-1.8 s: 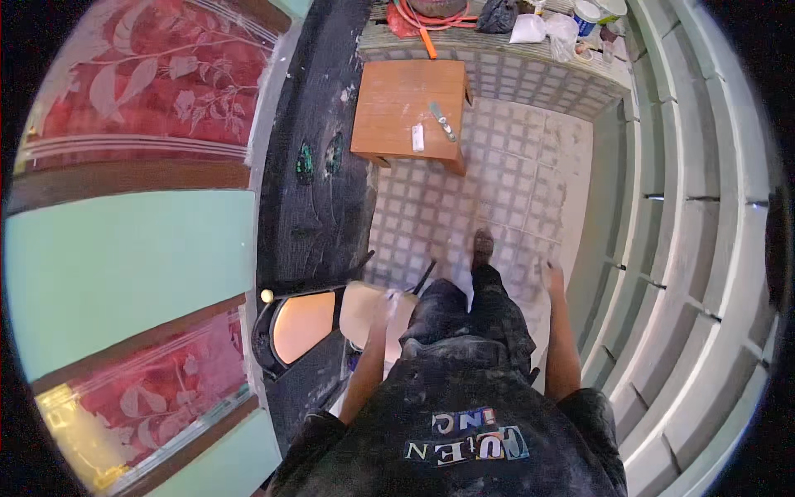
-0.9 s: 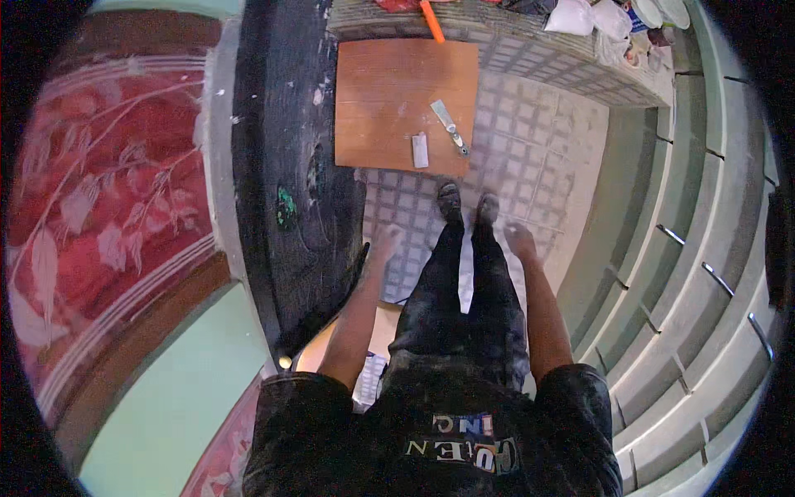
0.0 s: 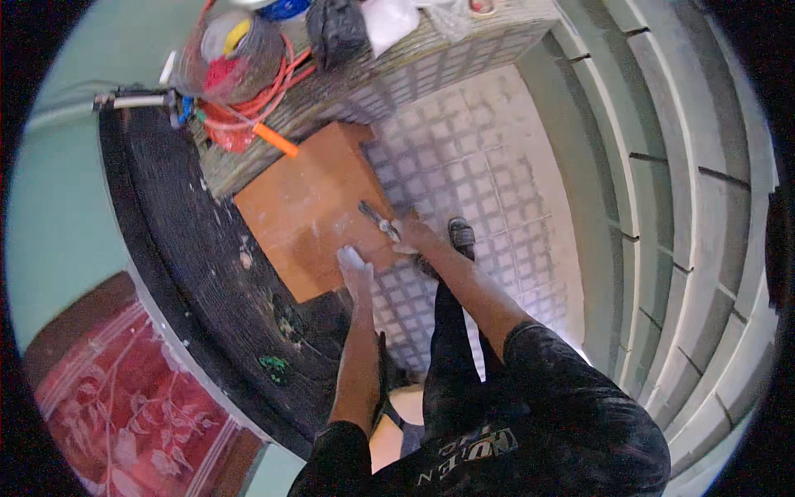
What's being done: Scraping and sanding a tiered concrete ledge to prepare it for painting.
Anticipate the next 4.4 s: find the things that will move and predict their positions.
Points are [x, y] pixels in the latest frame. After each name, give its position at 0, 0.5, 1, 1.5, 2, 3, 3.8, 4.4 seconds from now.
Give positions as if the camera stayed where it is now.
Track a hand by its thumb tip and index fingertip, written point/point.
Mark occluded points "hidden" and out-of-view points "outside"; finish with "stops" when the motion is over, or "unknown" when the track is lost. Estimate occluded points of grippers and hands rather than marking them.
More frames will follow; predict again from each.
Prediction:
metal putty knife with yellow and black handle: [384, 224] [582, 257] [590, 304] [711, 285] hidden hidden hidden hidden
rolled-up beige sandpaper: [353, 258] [440, 279] [434, 289] [431, 215] [575, 25] hidden hidden hidden
left hand: [362, 262]/[339, 245] [418, 271]/[406, 263] [395, 237]/[396, 217] [375, 152]/[387, 139] [498, 30]/[489, 10] unknown
right hand: [394, 242]/[392, 224] [543, 266]/[545, 262] [568, 281]/[561, 280] [641, 275]/[650, 253] [722, 245]/[720, 236] unknown

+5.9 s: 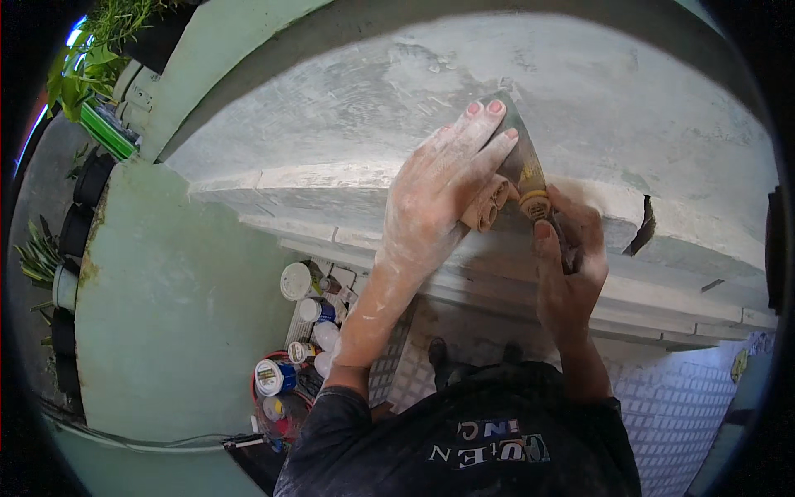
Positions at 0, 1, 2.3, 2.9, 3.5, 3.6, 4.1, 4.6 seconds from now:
rolled-up beige sandpaper: [487, 204] [489, 203] [488, 197] [476, 199] [481, 187] stops

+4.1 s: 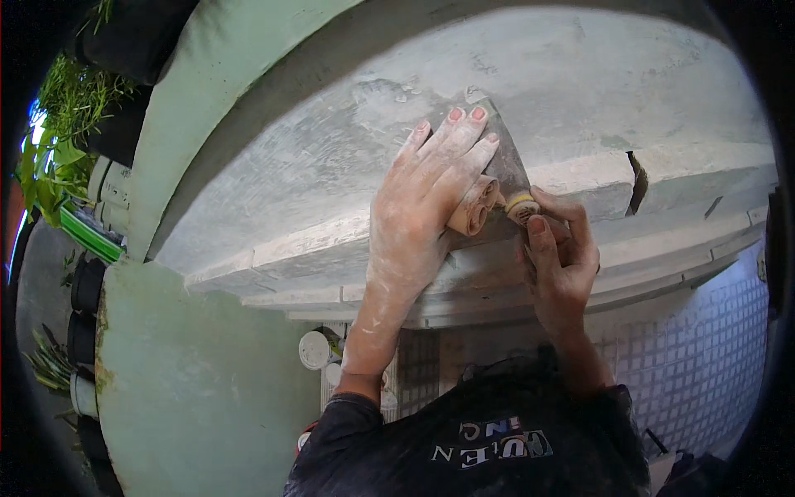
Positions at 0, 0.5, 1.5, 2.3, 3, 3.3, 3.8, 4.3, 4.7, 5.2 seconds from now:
metal putty knife with yellow and black handle: [515, 189] [521, 182] [520, 185] [527, 194] [520, 187] [511, 171] [518, 198] [502, 184] [512, 196] [576, 213]
rolled-up beige sandpaper: [473, 206] [476, 207] [484, 207] [485, 217] [477, 208] [465, 203] [478, 225] [459, 216] [467, 225] [413, 211]
left hand: [475, 191]/[494, 138] [481, 181]/[492, 130] [487, 190]/[496, 137] [492, 194]/[499, 140] [482, 193]/[493, 139] [473, 185]/[482, 129] [484, 204]/[483, 149] [466, 198]/[461, 140] [476, 202]/[468, 147] [464, 168]/[420, 120]
right hand: [531, 222]/[530, 198] [536, 217]/[535, 188] [536, 225]/[536, 196] [538, 228]/[540, 197] [533, 229]/[535, 201] [531, 219]/[530, 186] [533, 232]/[531, 204] [522, 227]/[519, 194] [534, 231]/[530, 207] [599, 239]/[595, 215]

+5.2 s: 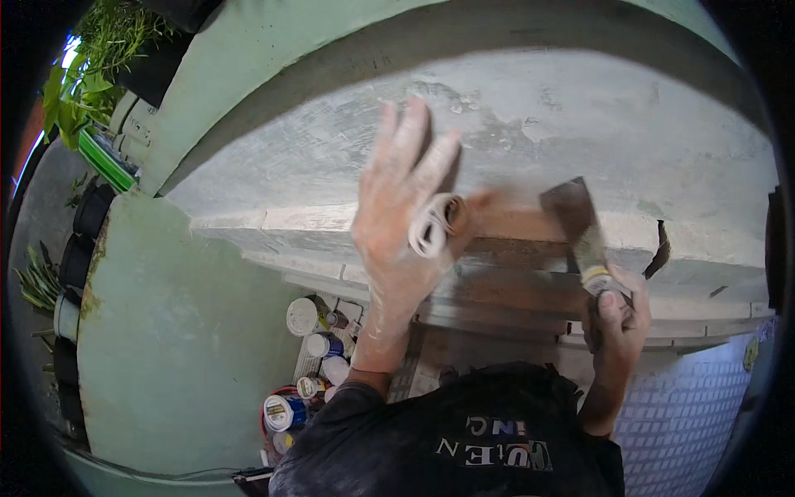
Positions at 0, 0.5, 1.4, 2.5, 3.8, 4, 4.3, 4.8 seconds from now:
metal putty knife with yellow and black handle: [591, 261] [696, 295] [667, 304] [742, 283] hidden hidden hidden hidden
rolled-up beige sandpaper: [436, 225] [642, 266] [552, 300] [726, 295] [717, 283] stops
left hand: [497, 194]/[467, 135] [637, 265]/[654, 200] [562, 317]/[590, 221] [732, 280]/[743, 247] [728, 263]/[730, 253] [732, 262]/[730, 253] [732, 260]/[731, 254] [731, 255]/[731, 252]
right hand: [606, 294]/[608, 268] [697, 329]/[699, 300] [668, 340]/[674, 315] [744, 314]/[751, 290] unknown

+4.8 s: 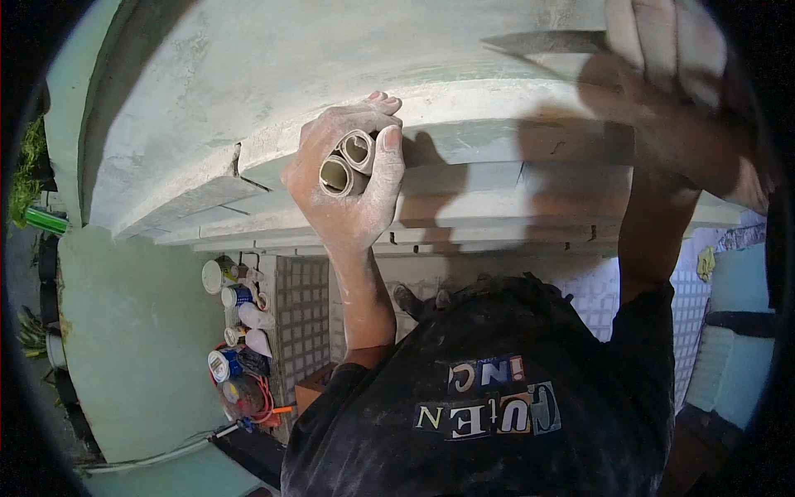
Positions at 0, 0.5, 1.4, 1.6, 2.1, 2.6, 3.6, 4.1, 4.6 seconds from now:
metal putty knife with yellow and black handle: [596, 42] [623, 209] [528, 208] [516, 222] [520, 215] [513, 209] [519, 219] [535, 224] [550, 216]
rolled-up beige sandpaper: [347, 164] [353, 178] [439, 214] [436, 217] [483, 251] [474, 243] [476, 241] [493, 254] [512, 239]
left hand: [398, 123]/[395, 119] [402, 140]/[393, 121] [483, 192]/[465, 195] [483, 195]/[462, 186] [495, 209]/[492, 176] [492, 214]/[487, 173] [498, 217]/[490, 182] [518, 226]/[518, 193] [541, 225]/[535, 179]
right hand: [765, 224]/[740, 191] [697, 332]/[673, 284] [607, 238]/[565, 207] [553, 261]/[541, 222] [527, 245]/[532, 204] [519, 237]/[520, 195] [531, 249]/[526, 215] [539, 255]/[539, 220] [552, 247]/[554, 212]

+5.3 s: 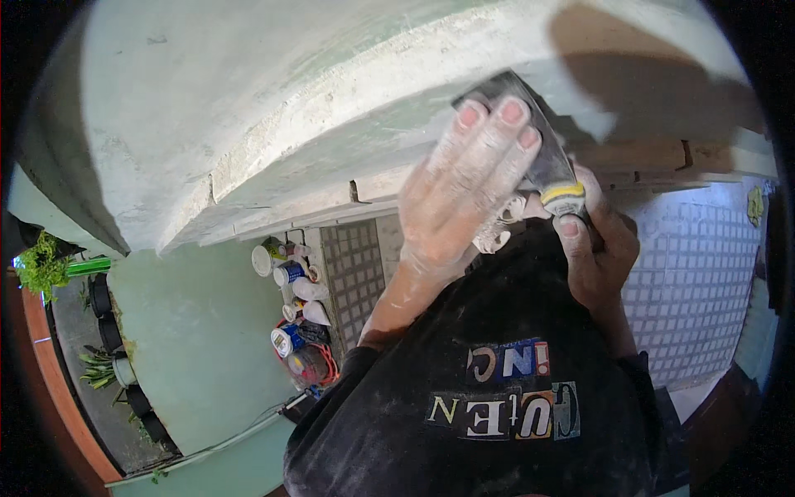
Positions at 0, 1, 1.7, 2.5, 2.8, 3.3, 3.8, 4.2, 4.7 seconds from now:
metal putty knife with yellow and black handle: [556, 179] [553, 180] [760, 188] [521, 169] [667, 145] [585, 213] [612, 107] [615, 21] [355, 90]
rolled-up beige sandpaper: [499, 224] [496, 223] [423, 233] [373, 229] [369, 222] [378, 236] [377, 214] [395, 209] [333, 219]
left hand: [521, 173]/[532, 136] [518, 179]/[527, 138] [522, 221]/[416, 106] [403, 256]/[342, 156] [369, 244]/[390, 163] [467, 216]/[380, 134] [453, 173]/[407, 122] [443, 160]/[421, 136] [344, 165]/[328, 158]
right hand: [562, 218]/[563, 171] [560, 219]/[565, 166] [725, 219]/[745, 194] [529, 221]/[538, 158] [602, 192]/[645, 143] [620, 257]/[634, 190] unknown

